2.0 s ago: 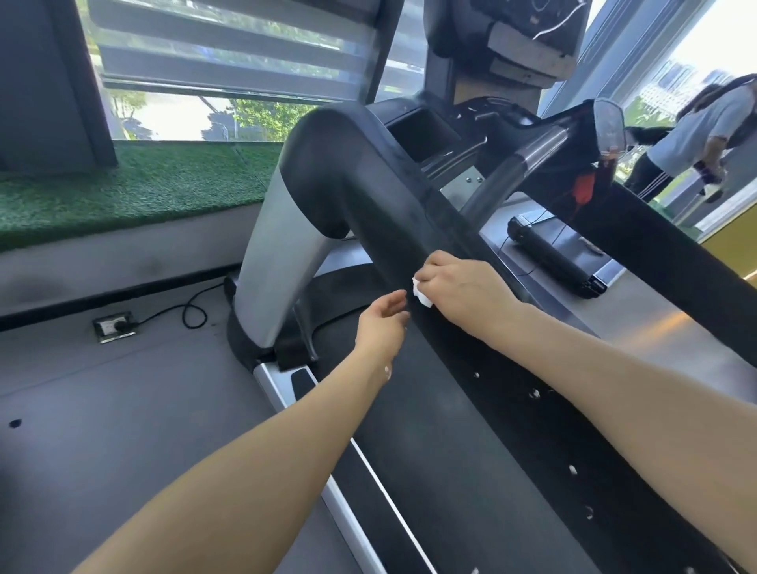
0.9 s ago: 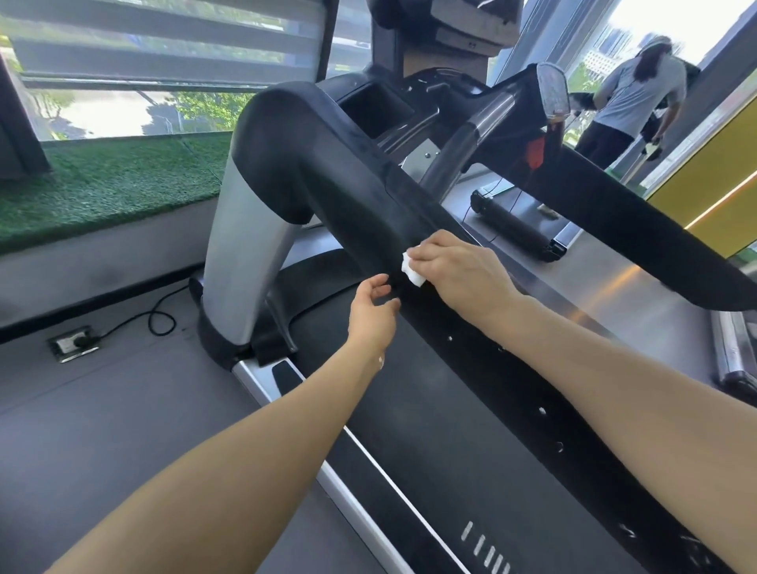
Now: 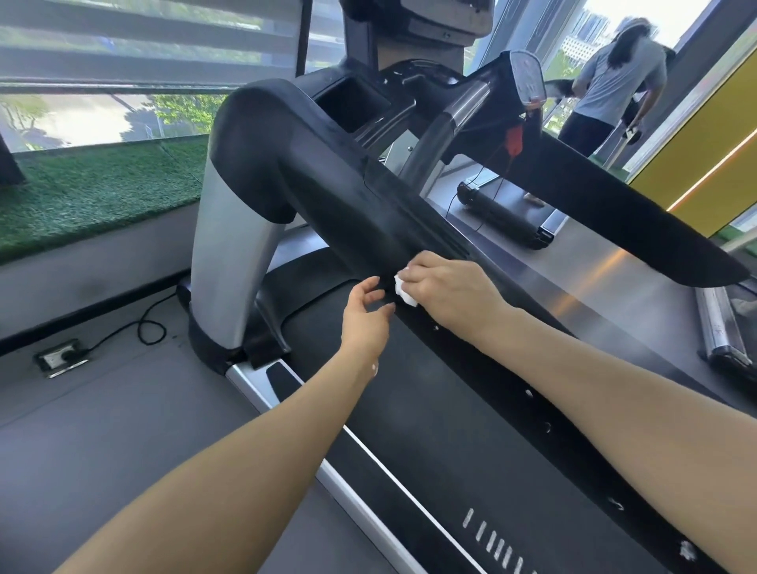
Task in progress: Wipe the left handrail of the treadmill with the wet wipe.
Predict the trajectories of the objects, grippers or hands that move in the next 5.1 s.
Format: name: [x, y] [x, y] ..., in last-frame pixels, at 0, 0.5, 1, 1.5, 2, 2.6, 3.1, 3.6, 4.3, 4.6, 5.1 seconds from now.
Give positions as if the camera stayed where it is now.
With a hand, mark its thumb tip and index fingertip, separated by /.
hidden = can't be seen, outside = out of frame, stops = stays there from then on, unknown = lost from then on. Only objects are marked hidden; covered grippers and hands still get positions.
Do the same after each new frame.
white wet wipe: [406, 289] [412, 294] [434, 305] [361, 271] [401, 306] [404, 321] [413, 323] [422, 327] [475, 348] [477, 344] [488, 357]
left hand: [390, 306]/[380, 278] [392, 308]/[382, 281] [390, 308]/[381, 281] [354, 317]/[356, 293] [360, 338]/[360, 316] [387, 347]/[387, 323] [397, 341]/[401, 319] [407, 347]/[410, 323] [417, 345]/[419, 321] [426, 344]/[428, 319] [437, 348]/[438, 321]
right hand: [424, 280]/[423, 306] [425, 284]/[426, 309] [453, 295]/[438, 306] [388, 288]/[401, 304] [402, 330]/[411, 344] [426, 316]/[423, 331] [459, 341]/[452, 353] [445, 329]/[449, 350] [509, 339]/[493, 361] [511, 334]/[496, 357] [534, 337]/[515, 365]

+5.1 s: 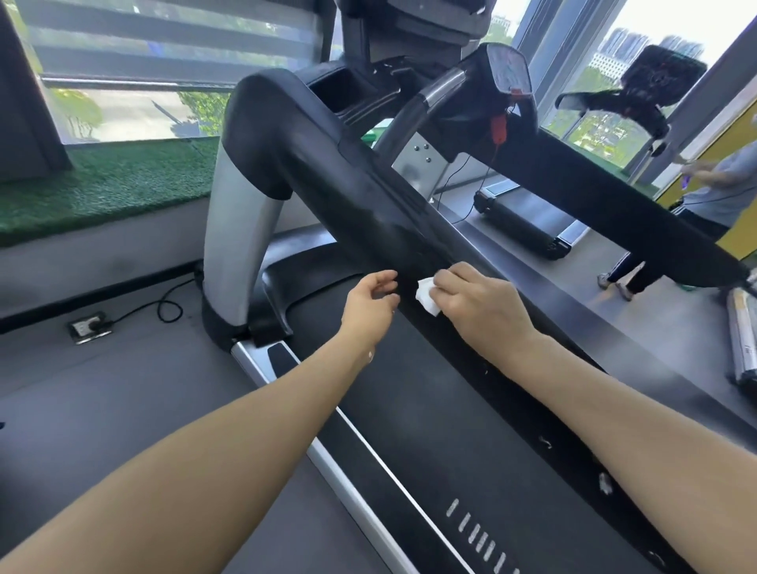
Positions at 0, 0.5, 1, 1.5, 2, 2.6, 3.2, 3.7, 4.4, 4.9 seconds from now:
white wet wipe: [428, 296] [420, 283] [415, 279] [384, 274] [431, 311] [472, 364] [373, 287] [378, 243] [488, 333] [485, 334]
left hand: [394, 298]/[396, 274] [392, 298]/[398, 274] [392, 299]/[396, 276] [382, 299]/[385, 277] [408, 315]/[405, 290] [445, 368]/[441, 343] [366, 287]/[363, 290] [377, 259]/[377, 240] [487, 353]/[493, 327] [490, 355]/[484, 332]
right hand: [466, 276]/[454, 306] [461, 261]/[446, 290] [450, 267]/[434, 287] [398, 263]/[406, 287] [450, 299]/[450, 323] [490, 360]/[477, 363] [442, 298]/[424, 296] [450, 292]/[430, 293] [568, 373]/[533, 354] [569, 439]/[553, 418]

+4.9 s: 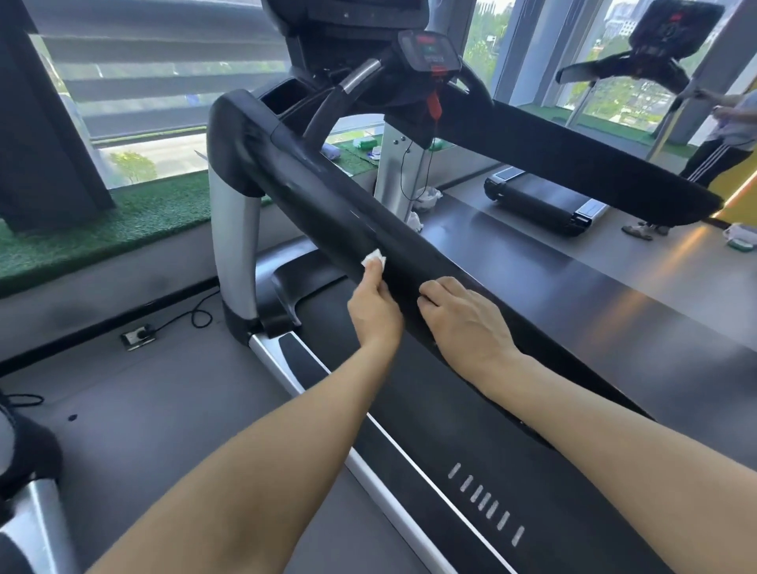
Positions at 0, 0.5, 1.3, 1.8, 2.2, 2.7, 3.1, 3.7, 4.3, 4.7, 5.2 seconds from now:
white wet wipe: [374, 259] [368, 249] [390, 262] [365, 269] [371, 287] [358, 281] [385, 310] [452, 358] [438, 338] [422, 311] [423, 294]
left hand: [375, 273]/[378, 260] [370, 260]/[375, 250] [390, 279]/[388, 258] [369, 277]/[366, 260] [375, 300]/[370, 278] [361, 298]/[358, 273] [397, 313]/[392, 293] [461, 369]/[460, 339] [448, 351]/[446, 323] [427, 335]/[428, 301] [421, 322]/[423, 290]
right hand: [443, 332]/[429, 317] [443, 327]/[429, 325] [444, 330]/[429, 321] [446, 326]/[431, 327] [443, 319]/[429, 323] [445, 315]/[429, 324] [455, 351]/[440, 340] [532, 411]/[516, 402] [527, 393]/[513, 396] [520, 393]/[512, 399] [519, 378]/[509, 390]

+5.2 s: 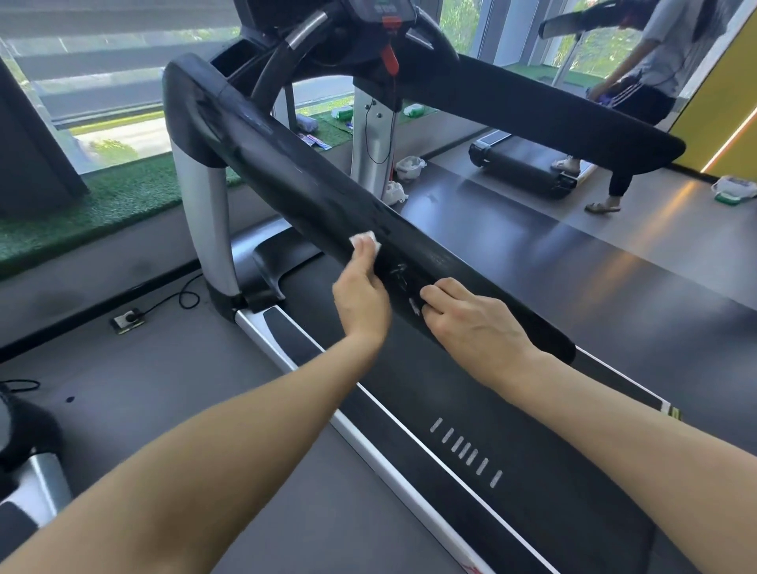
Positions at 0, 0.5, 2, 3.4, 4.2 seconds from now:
white wet wipe: [364, 241] [381, 256] [414, 292] [409, 314] [400, 331]
left hand: [363, 268]/[365, 239] [379, 280]/[382, 247] [411, 319]/[414, 281] [416, 323]/[428, 314] [406, 348]/[398, 319]
right hand: [451, 313]/[443, 325] [454, 309]/[444, 326] [474, 326]/[459, 332] [477, 330]/[464, 340] [408, 322]/[410, 337]

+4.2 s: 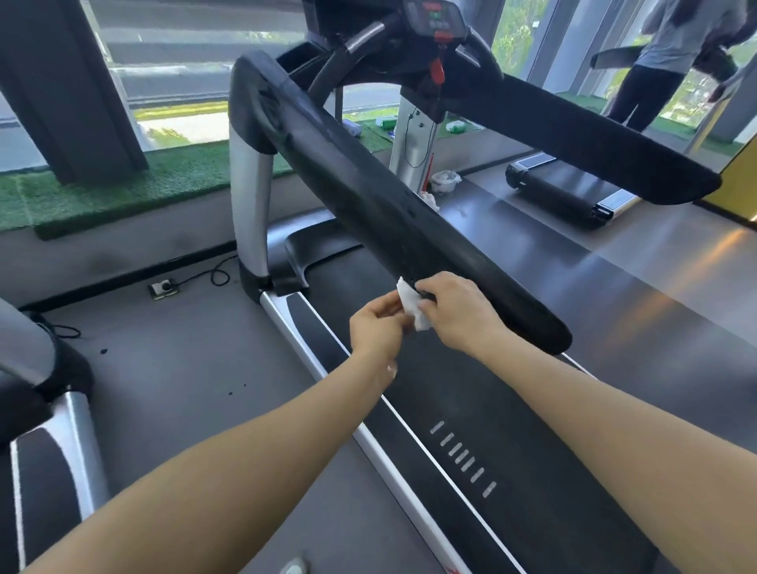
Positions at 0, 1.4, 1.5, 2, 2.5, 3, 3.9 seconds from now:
white wet wipe: [413, 303] [408, 267] [417, 280] [444, 311] [378, 285] [381, 246] hidden
left hand: [417, 319]/[413, 293] [402, 297]/[404, 278] [408, 302]/[407, 284] [412, 328]/[410, 309] [374, 311]/[373, 293] [366, 317]/[368, 299] [414, 342]/[421, 325]
right hand: [421, 295]/[421, 309] [408, 266]/[400, 272] [417, 279]/[406, 282] [461, 319]/[451, 328] [378, 272]/[372, 280] [373, 274]/[379, 278] [490, 340]/[486, 355]

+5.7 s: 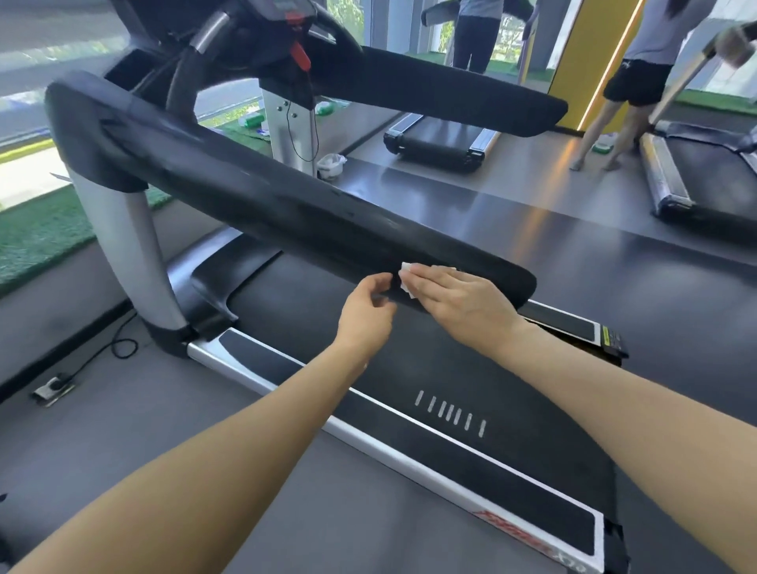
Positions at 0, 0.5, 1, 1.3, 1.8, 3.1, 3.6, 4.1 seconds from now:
white wet wipe: [409, 278] [438, 295] [449, 312] [438, 303] [421, 294] [354, 269] [459, 317] [485, 352]
left hand: [387, 302]/[390, 272] [388, 309]/[394, 277] [390, 313]/[395, 279] [392, 313]/[395, 278] [394, 306]/[394, 277] [344, 319]/[343, 294] [394, 348]/[390, 322] [479, 359]/[467, 341]
right hand: [435, 286]/[411, 282] [462, 306]/[437, 294] [476, 328]/[461, 325] [444, 330]/[444, 332] [436, 317]/[434, 316] [396, 307]/[384, 300] [466, 328]/[454, 328] [495, 354]/[468, 345]

